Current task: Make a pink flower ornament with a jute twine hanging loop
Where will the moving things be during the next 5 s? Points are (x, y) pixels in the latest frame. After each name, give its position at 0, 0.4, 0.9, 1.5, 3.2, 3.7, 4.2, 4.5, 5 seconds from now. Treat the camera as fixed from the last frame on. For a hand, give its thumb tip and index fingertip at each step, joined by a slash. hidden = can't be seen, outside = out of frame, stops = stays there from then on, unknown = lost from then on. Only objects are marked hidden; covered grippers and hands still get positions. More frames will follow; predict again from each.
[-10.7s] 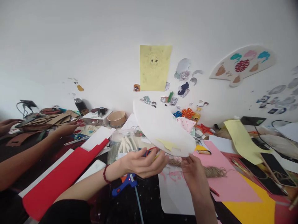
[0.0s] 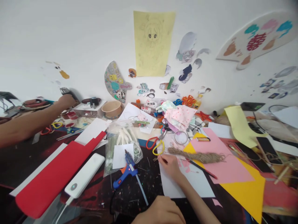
light green floral cloth: (167, 106) (167, 106) (167, 106) (170, 105) (188, 146) (181, 166) (210, 164) (180, 188) (175, 177)
right hand: (158, 156)/(161, 161) (164, 152)/(167, 159) (173, 149)/(174, 159) (166, 152)/(168, 161) unknown

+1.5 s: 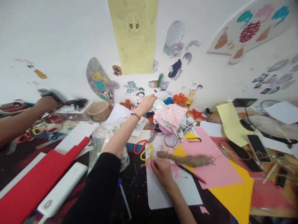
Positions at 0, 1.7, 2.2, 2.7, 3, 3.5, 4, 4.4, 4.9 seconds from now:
light green floral cloth: (159, 105) (165, 161) (163, 178) (191, 178) (163, 201) (160, 186) (160, 182) (159, 186) (161, 185)
left hand: (156, 106)/(156, 102) (82, 113)/(89, 100) (124, 170)/(120, 157) (104, 215)/outside (127, 200)/(133, 202) (131, 208)/(135, 212) (131, 201)/(134, 201) (122, 218)/(125, 219) (123, 217)/(127, 214)

